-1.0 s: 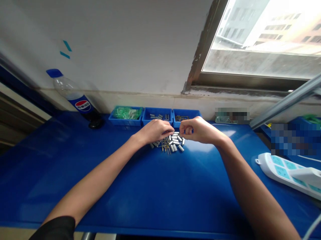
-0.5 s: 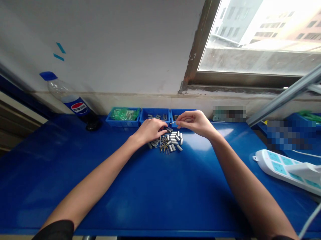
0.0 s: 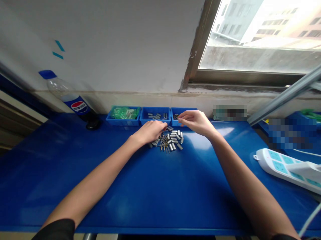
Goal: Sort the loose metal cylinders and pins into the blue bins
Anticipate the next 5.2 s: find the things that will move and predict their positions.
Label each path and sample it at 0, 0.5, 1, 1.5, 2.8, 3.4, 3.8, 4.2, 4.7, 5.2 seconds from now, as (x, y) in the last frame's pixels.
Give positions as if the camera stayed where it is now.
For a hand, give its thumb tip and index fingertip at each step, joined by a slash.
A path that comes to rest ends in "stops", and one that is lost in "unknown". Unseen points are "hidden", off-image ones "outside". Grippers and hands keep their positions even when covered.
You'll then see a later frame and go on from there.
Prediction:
left hand: (161, 131)/(164, 131) (165, 127)/(166, 128) (161, 130)/(164, 132) (159, 130)/(164, 131) (158, 136)/(162, 134) (157, 134)/(163, 136) (165, 125)/(169, 125) (166, 126)/(166, 126) (160, 134)/(164, 132) (160, 134)/(165, 135)
right hand: (178, 121)/(178, 121) (173, 131)/(170, 127) (181, 113)/(180, 112) (177, 118)/(176, 118) (179, 118)/(177, 115) (178, 122)/(175, 119) (174, 126)/(172, 125) (172, 129)/(171, 126) (179, 119)/(180, 118) (179, 121)/(177, 119)

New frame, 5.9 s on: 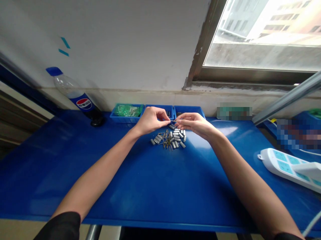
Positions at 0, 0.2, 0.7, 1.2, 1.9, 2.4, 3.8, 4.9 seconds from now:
left hand: (172, 123)/(169, 122) (172, 124)/(169, 124) (160, 134)/(164, 133) (161, 132)/(165, 132) (170, 123)/(170, 122) (166, 132)/(168, 130) (174, 127)/(171, 126) (172, 124)/(172, 124)
right hand: (177, 122)/(176, 121) (177, 123)/(177, 122) (183, 117)/(184, 115) (183, 118)/(182, 117) (177, 126)/(174, 121) (186, 113)/(186, 111) (179, 120)/(179, 118) (179, 118)/(180, 118)

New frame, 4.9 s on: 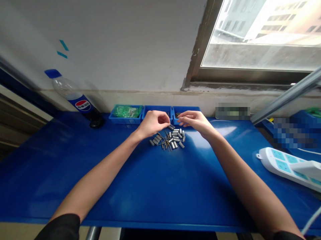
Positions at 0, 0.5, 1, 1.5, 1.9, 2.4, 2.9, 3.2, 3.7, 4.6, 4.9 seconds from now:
left hand: (171, 125)/(170, 124) (178, 123)/(171, 123) (166, 134)/(167, 130) (160, 134)/(169, 133) (170, 126)/(172, 126) (173, 125)/(172, 123) (169, 136)/(172, 134) (165, 135)/(171, 135) (170, 123)/(173, 121) (171, 123)/(172, 121) (161, 136)/(165, 137)
right hand: (177, 119)/(178, 119) (177, 122)/(175, 120) (183, 115)/(183, 113) (181, 117)/(180, 116) (177, 118)/(178, 119) (175, 124)/(174, 123) (183, 115)/(182, 112) (180, 117)/(180, 115) (176, 120)/(176, 119) (175, 120)/(176, 119) (181, 114)/(182, 112)

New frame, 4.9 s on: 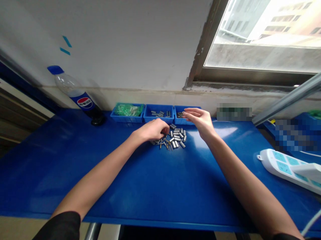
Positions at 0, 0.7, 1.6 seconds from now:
thin metal pin: hidden (167, 131) (174, 117)
left hand: (162, 135)/(166, 136) (166, 127)/(170, 129) (173, 118)/(173, 117)
right hand: (183, 113)/(184, 111) (180, 114)/(181, 114) (177, 120)/(177, 118)

